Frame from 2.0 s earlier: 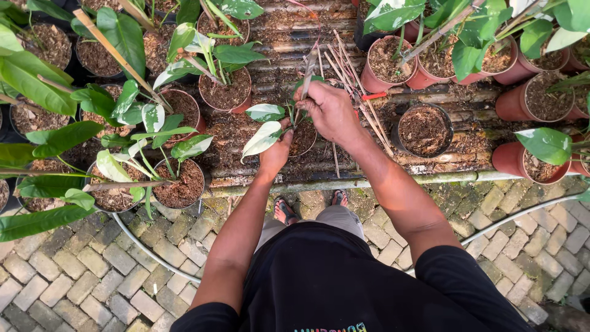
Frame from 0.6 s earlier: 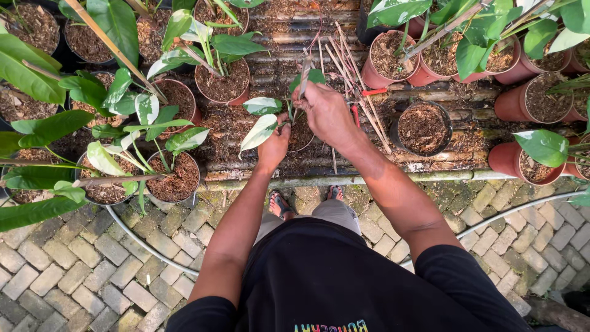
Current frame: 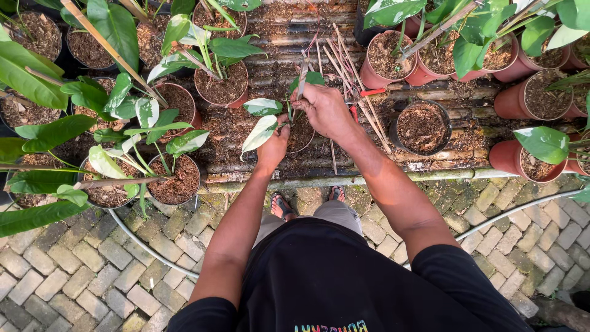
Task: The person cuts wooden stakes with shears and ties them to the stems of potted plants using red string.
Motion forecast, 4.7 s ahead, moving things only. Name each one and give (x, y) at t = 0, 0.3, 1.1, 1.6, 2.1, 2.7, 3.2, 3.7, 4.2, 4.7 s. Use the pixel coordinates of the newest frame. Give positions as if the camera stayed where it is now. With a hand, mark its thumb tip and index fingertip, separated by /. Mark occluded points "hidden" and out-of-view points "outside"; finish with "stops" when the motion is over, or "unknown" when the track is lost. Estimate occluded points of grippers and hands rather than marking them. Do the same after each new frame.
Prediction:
flat wooden stake: (301, 81) (300, 95) (311, 94) stops
red string: (313, 42) (313, 42) (313, 42) (313, 42) (313, 42) (378, 62) outside (481, 50) (444, 101) (335, 110)
thin grey stick: (332, 148) (332, 148) (332, 148) (332, 148) (332, 148) (340, 97) (343, 84) (333, 106) stops
left hand: (288, 125)/(287, 115) (289, 126)/(288, 116) (308, 151)/(306, 154) (330, 157)/(328, 152) (294, 133)/(290, 130) (332, 143)/(330, 137) (346, 137)/(343, 126) (400, 129)/(399, 119) (342, 141)/(337, 125) (296, 132)/(293, 126)
right hand: (297, 103)/(298, 97) (295, 107)/(294, 104) (342, 123)/(343, 120) (335, 127)/(328, 127) (326, 120)/(328, 119) (388, 72)/(388, 74) (470, 22)/(468, 28) unknown

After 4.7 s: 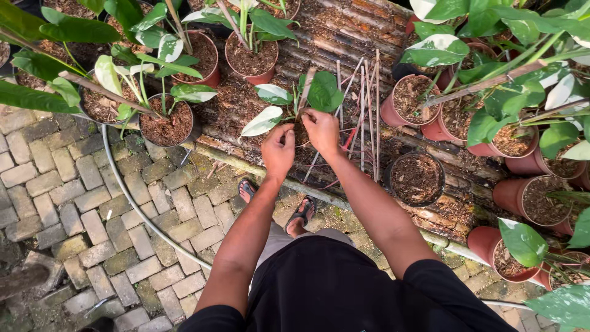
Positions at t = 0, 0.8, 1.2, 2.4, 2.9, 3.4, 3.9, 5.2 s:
red string: (339, 132) (321, 162) (320, 162) (319, 163) (313, 160) (304, 145) (299, 164) (299, 152)
left hand: (289, 130)/(289, 124) (292, 124)/(290, 108) (292, 118)/(289, 114) (290, 129)/(290, 131) (295, 131)/(294, 136) (295, 129)/(297, 129) (298, 138)/(298, 135) (284, 129)/(278, 125)
right hand: (306, 116)/(307, 112) (309, 113)/(304, 107) (306, 112)/(303, 108) (304, 113)/(306, 108) (310, 121)/(311, 118) (306, 137)/(301, 136) (300, 128)/(296, 120) (305, 116)/(307, 114)

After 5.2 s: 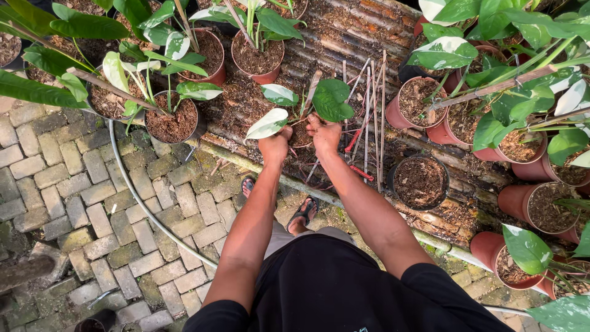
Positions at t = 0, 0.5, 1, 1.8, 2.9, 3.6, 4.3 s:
red-handled shears: (352, 158) (352, 158) (352, 158) (352, 158) (352, 158) (350, 160) (371, 143)
red string: (302, 152) (303, 151) (303, 152) (303, 152) (303, 150) (319, 180) (321, 169)
left hand: (288, 129)/(283, 125) (291, 132)/(289, 130) (293, 129)/(289, 128) (300, 130)/(300, 129) stops
right hand: (309, 116)/(311, 115) (308, 129)/(307, 125) (309, 118)/(310, 116) (307, 133)/(304, 124) (307, 131)/(306, 132) (358, 174)/(358, 169) (386, 150)/(384, 148)

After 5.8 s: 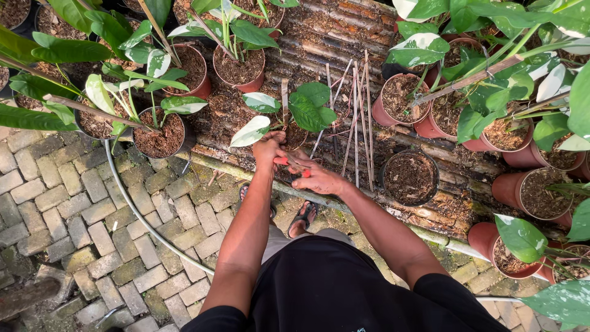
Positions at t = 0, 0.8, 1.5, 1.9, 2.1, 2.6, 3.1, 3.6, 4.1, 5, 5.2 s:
small potted plant with white and green leaves: (284, 128) (284, 128) (284, 128) (284, 128) (284, 128) (284, 128) (284, 128) (284, 128) (285, 125) (204, 184) (201, 185)
flat wooden stake: (285, 101) (285, 101) (285, 101) (285, 101) (285, 101) (285, 101) (285, 101) (285, 101) (285, 101) (168, 212) (168, 216)
red-handled shears: (293, 164) (314, 146) (297, 135) (297, 137) (300, 139) (299, 139) (316, 156) (388, 126) (354, 144) stops
red string: (300, 152) (299, 159) (293, 155) (293, 156) (293, 156) (295, 156) (323, 147) stops
left hand: (282, 134)/(283, 132) (285, 133)/(284, 132) (283, 131)/(281, 129) (283, 131)/(283, 129) (282, 130)/(282, 129) (285, 132)/(283, 130) (276, 145)/(278, 145) (286, 154)/(282, 153) (277, 144)/(265, 136) (205, 211)/(209, 212) (203, 215)/(206, 216)
right hand: (294, 185)/(281, 149) (316, 159)/(321, 153) (302, 147)/(309, 141) (304, 148)/(311, 148) (307, 151)/(314, 152) (306, 149)/(313, 149) (312, 168)/(309, 157) (375, 128)/(385, 124) (331, 142)/(349, 123) (240, 109)/(259, 93) (208, 123)/(216, 100)

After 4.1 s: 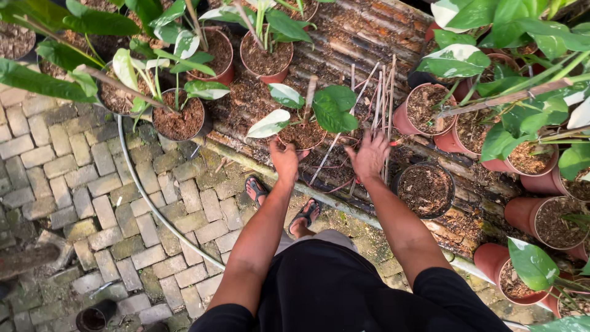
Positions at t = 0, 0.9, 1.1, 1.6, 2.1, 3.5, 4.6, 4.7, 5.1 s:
small potted plant with white and green leaves: (301, 127) (216, 179) (213, 179) (218, 176) (230, 137) (236, 159) (233, 151) stops
flat wooden stake: (310, 97) (185, 210) (183, 212) (182, 200) (191, 108) (219, 142) (207, 135) (213, 145) (213, 145)
left hand: (291, 146)/(280, 136) (213, 205)/(216, 207) (210, 209)/(212, 210) (216, 206)/(211, 208) (224, 155)/(215, 147) (230, 171)/(217, 160) (216, 163)/(211, 161) (232, 170)/(234, 170) (309, 162)/(310, 143)
right hand: (346, 148)/(366, 132) (257, 105)/(278, 92) (224, 116)/(234, 94) (234, 149)/(227, 135) (276, 156)/(275, 152) (288, 161)/(287, 154) (279, 149)/(275, 137) (289, 141)/(286, 131) (316, 118)/(316, 111)

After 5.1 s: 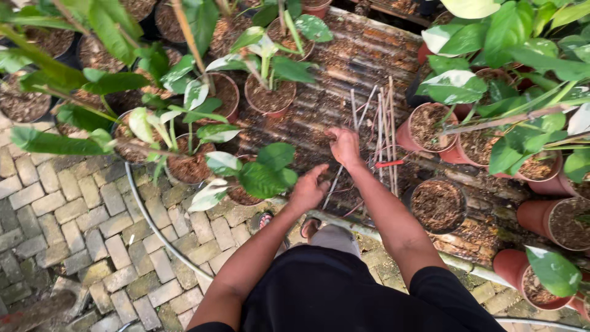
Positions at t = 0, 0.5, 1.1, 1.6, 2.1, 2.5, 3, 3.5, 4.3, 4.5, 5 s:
terracotta pot with staked white-leaved plant: (313, 5) (313, 5) (313, 5) outside outside outside stops
terracotta pot with speckled-leaf plant: (290, 39) (290, 39) (290, 39) (290, 39) (290, 39) (290, 39) (299, 31) (301, 27) (307, 11) stops
terracotta pot with bushy variegated plant: (271, 92) (271, 92) (271, 92) (271, 92) (271, 92) (271, 92) (271, 92) (271, 92) (276, 88) (275, 89) (283, 64)
left hand: (326, 183)/(326, 165) (332, 149)/(331, 137) (338, 148)/(304, 122) (337, 147)/(304, 121) (339, 146)/(305, 122) (339, 145)/(306, 120) (340, 147)/(306, 121) (340, 146)/(305, 120) (338, 147)/(306, 120) stops
right hand: (328, 139)/(327, 132) (350, 139)/(351, 128) (336, 19)/(336, 13) (326, 4)/(323, 7) outside (327, 32)/(326, 30) (317, 53)/(313, 53) (318, 47)/(315, 41) (298, 102)/(293, 98) (295, 101)/(292, 101) (304, 75)/(302, 66)

